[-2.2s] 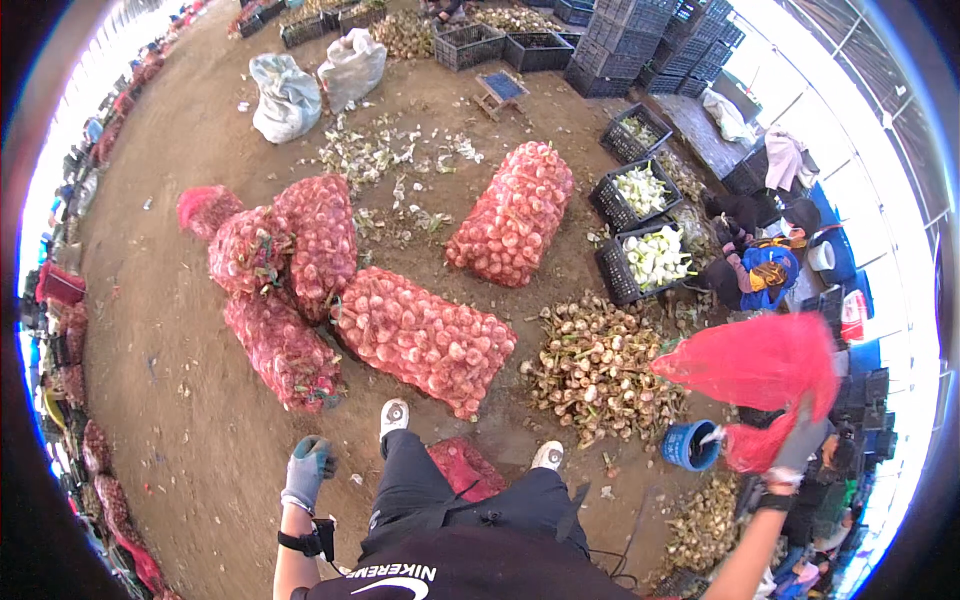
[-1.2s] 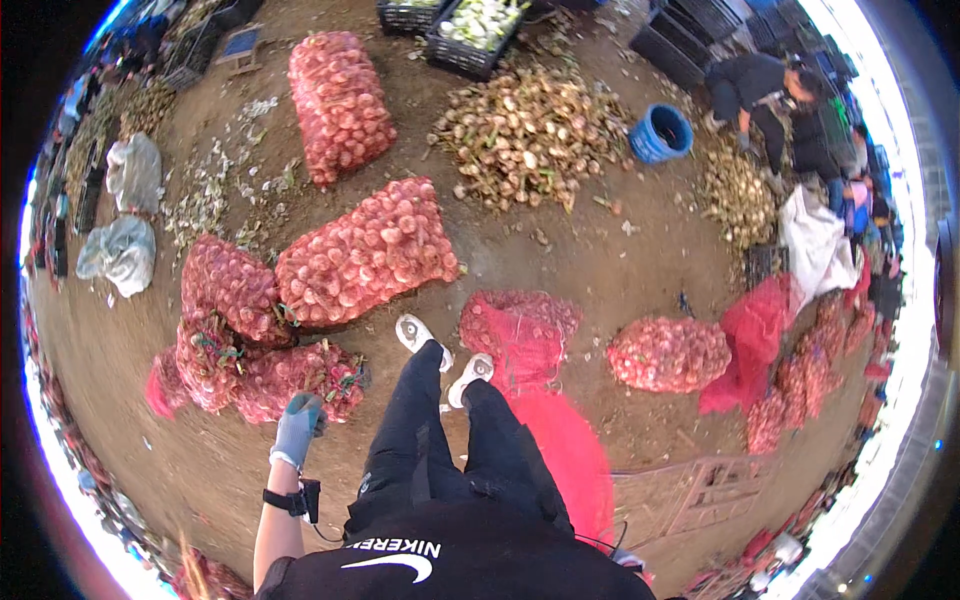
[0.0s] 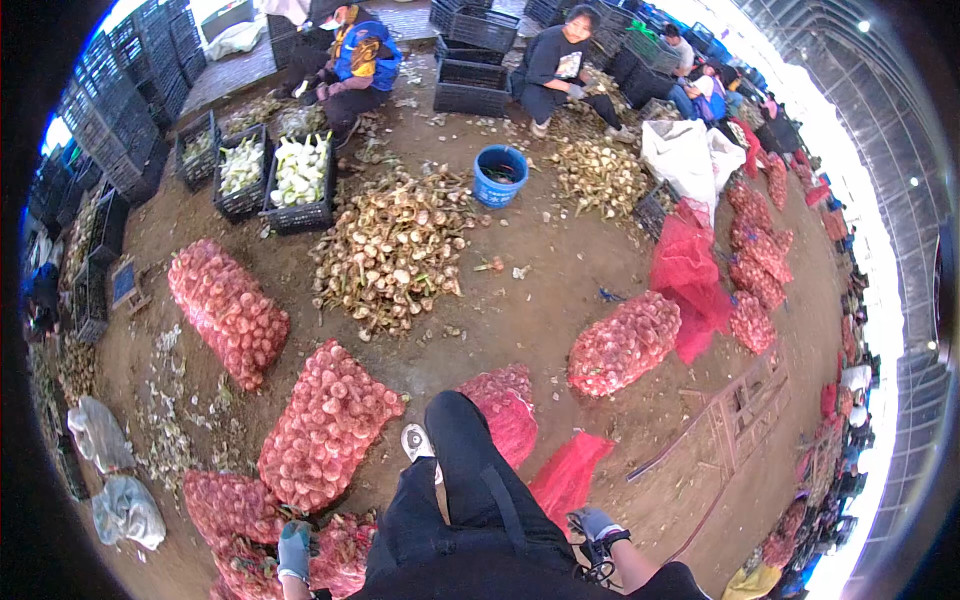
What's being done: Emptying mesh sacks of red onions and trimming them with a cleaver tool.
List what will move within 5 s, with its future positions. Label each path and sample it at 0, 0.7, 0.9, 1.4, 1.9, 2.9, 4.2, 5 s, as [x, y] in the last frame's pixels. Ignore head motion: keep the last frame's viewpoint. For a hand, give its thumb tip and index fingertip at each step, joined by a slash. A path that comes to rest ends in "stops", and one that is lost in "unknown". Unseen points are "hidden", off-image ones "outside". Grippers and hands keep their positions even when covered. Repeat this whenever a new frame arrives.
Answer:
empty red mesh sack: [567, 480] [546, 445] stops
cleaver with wooden handle: hidden hidden hidden hidden hidden hidden [516, 142] [397, 303]
left hand: [302, 523]/[306, 525] [306, 543]/[311, 546] [363, 591]/[371, 594] [402, 448]/[405, 448] [440, 328]/[442, 336] [475, 296]/[477, 302] [530, 302]/[531, 303] [499, 460]/[500, 457]
right hand: [569, 514]/[568, 519] [524, 333]/[533, 325] [516, 222]/[533, 209] [562, 282]/[563, 286] [579, 244]/[579, 249] [512, 177]/[515, 179] [522, 145]/[522, 159] [415, 303]/[417, 291]

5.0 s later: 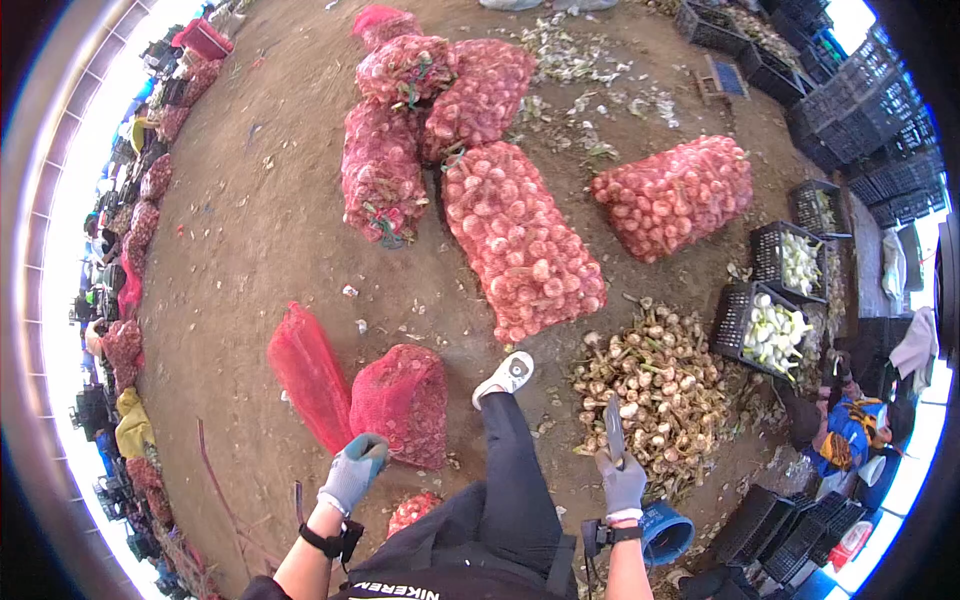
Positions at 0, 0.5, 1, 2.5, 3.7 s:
cleaver with wooden handle: [615, 430] [595, 302] [509, 232] [435, 282] [480, 260]
left hand: [384, 452]/[387, 451] [344, 299]/[347, 301] [316, 185]/[318, 192] [424, 153]/[427, 152] [452, 162]/[453, 169]
right hand: [604, 454]/[614, 457] [569, 326]/[579, 336] [488, 245]/[483, 264] [413, 276]/[399, 289] [456, 259]/[448, 270]

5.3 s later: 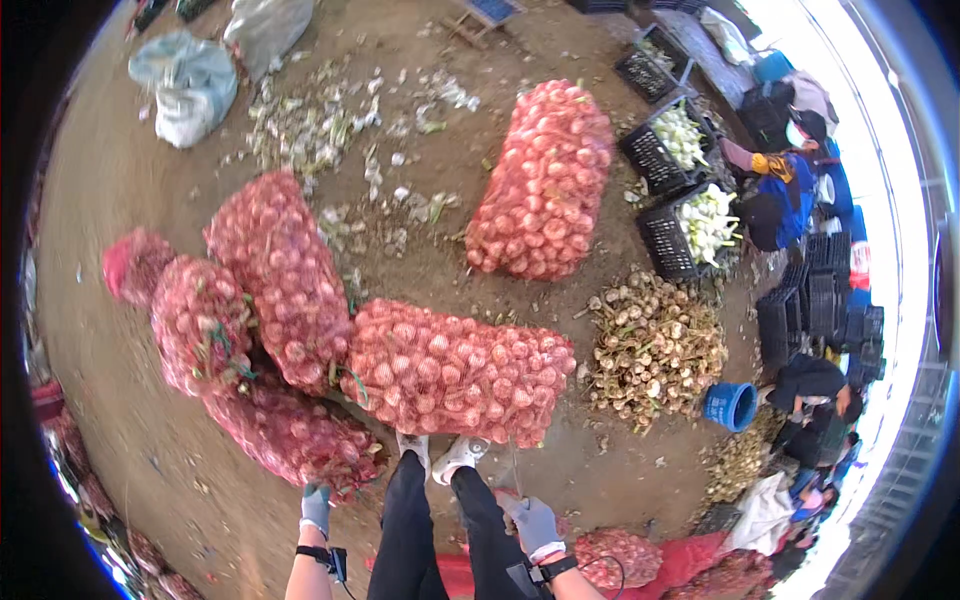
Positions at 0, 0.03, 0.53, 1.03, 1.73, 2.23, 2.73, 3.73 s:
cleaver with wooden handle: [516, 477] [521, 477] [596, 428] [602, 171] [576, 121] [637, 97] [641, 96] [578, 85]
left hand: [328, 481]/[326, 477] [324, 488]/[320, 483] [317, 406]/[314, 399] [319, 226]/[321, 226] [423, 58]/[422, 68] [556, 40]/[550, 42] [547, 74]/[541, 74] [571, 89]/[566, 89]
right hand: [505, 500]/[510, 517] [507, 502]/[514, 519] [581, 446]/[578, 467] [590, 181]/[570, 199] [569, 119]/[552, 137] [650, 105]/[658, 117] [644, 92]/[650, 100] [575, 87]/[584, 98]

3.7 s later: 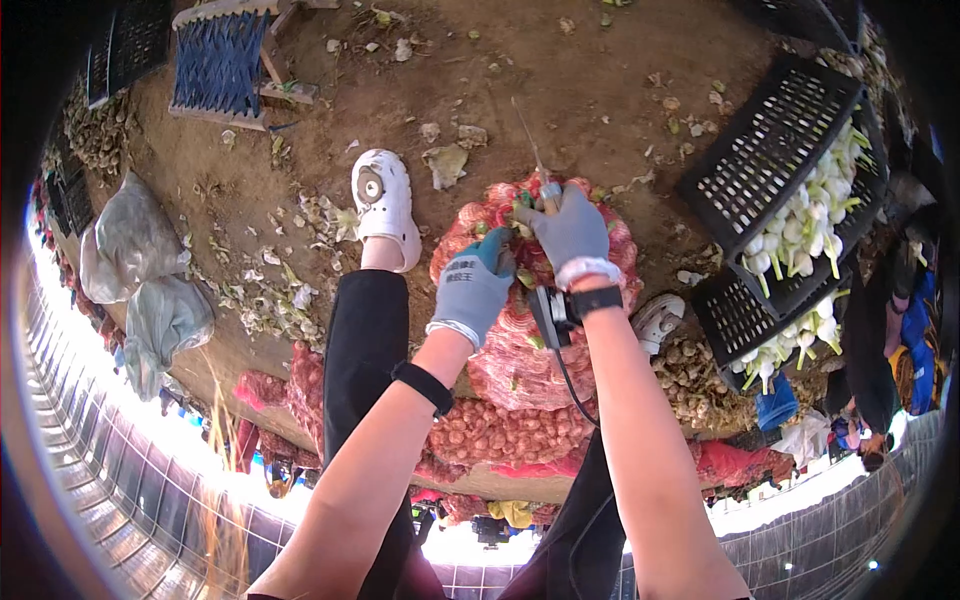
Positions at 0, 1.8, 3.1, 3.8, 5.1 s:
cleaver with wooden handle: [537, 157] [570, 203] [514, 185] [592, 188] [483, 197]
left hand: [508, 257]/[501, 235] [472, 269]/[464, 259] [487, 248]/[485, 240] [483, 290]/[472, 281] [417, 346]/[404, 337]
right hand: [523, 213]/[558, 207] [542, 272]/[559, 272] [537, 249]/[544, 227] [570, 277]/[576, 253] [505, 301]/[510, 272]

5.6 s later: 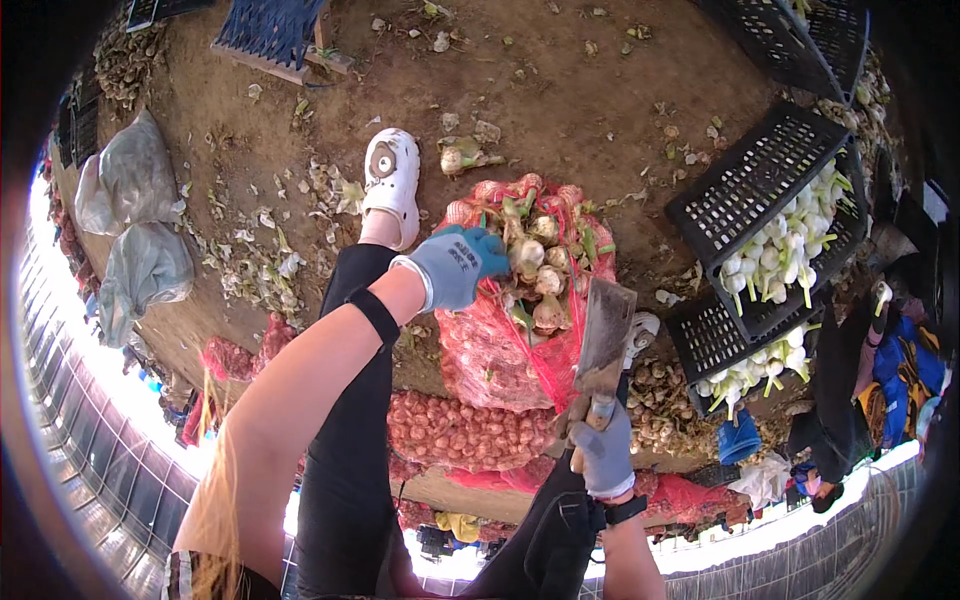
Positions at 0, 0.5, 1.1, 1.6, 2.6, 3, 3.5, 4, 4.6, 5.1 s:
full red mesh sack of bulbs: [521, 295] [512, 293] [494, 365] [523, 263] stops
cleaver with wooden handle: [603, 345] [545, 330] [536, 475] [693, 277] [487, 361] [236, 312] [301, 66] [357, 17] [298, 23] [291, 21]
left hand: [473, 288]/[499, 267] [464, 362]/[437, 355] [410, 517]/[400, 507] [513, 370]/[506, 312] [147, 412]/[157, 382] [268, 340]/[286, 318] [292, 93]/[291, 90] [318, 57]/[330, 29] [272, 60]/[274, 18] [429, 165]/[427, 171]
right hand: [573, 422]/[580, 404] [539, 392]/[556, 383] [494, 543]/[514, 526] [637, 331]/[652, 323] [471, 427]/[465, 414] [259, 434]/[300, 417] [389, 424]/[388, 417] [414, 410]/[412, 404] [447, 400]/[445, 394] [616, 323]/[617, 321]

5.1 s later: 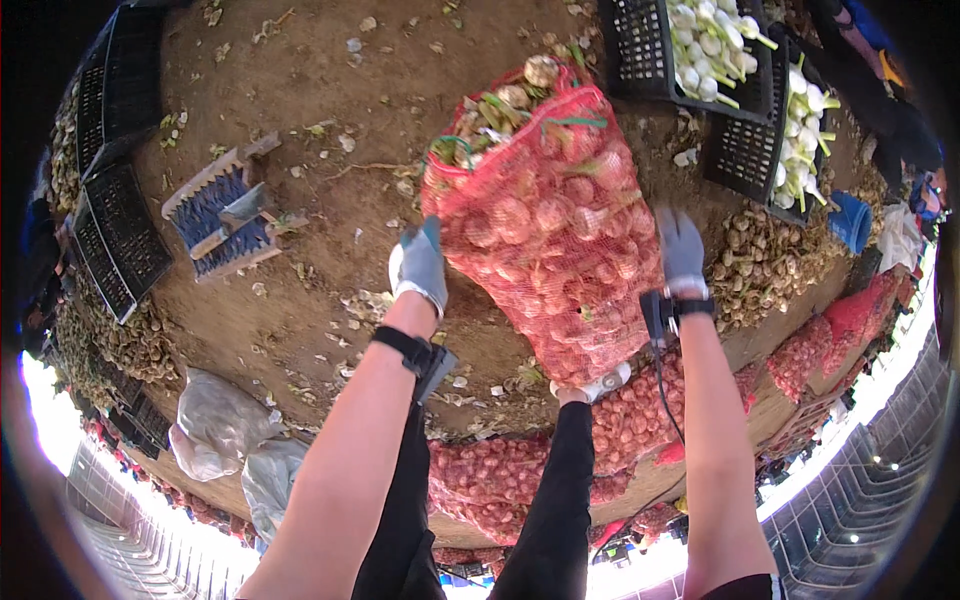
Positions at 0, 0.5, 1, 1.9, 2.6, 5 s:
full red mesh sack of bulbs: [546, 225] [539, 237] [558, 281] [558, 286] [599, 340] [544, 314]
left hand: [425, 226]/[430, 232] [441, 235]/[458, 222] [457, 311]/[480, 302] [475, 299]/[487, 287] [499, 355]/[511, 346] [486, 412]/[492, 405]
right hand: [664, 213]/[667, 212] [620, 144]/[599, 146] [682, 285]/[663, 271] [662, 254]/[653, 246] [688, 345]/[690, 328] [626, 388]/[625, 373]

